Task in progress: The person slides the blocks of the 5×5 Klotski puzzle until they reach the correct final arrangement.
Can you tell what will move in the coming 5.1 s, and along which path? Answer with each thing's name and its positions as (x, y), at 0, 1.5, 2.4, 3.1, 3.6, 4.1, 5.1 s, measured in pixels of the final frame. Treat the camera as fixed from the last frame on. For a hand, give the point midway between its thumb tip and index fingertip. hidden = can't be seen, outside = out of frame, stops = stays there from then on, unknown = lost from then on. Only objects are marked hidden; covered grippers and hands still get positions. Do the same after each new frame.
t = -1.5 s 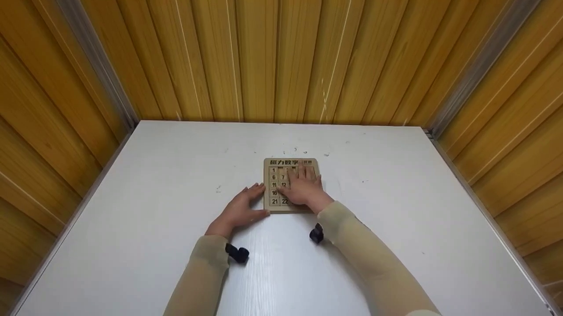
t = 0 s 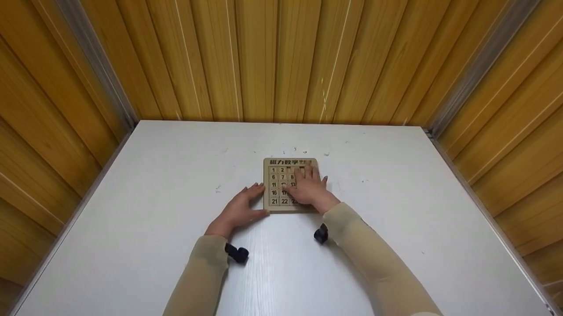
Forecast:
right hand: (295, 178) (299, 179) (309, 185) (308, 180) (305, 198) (304, 193) unknown

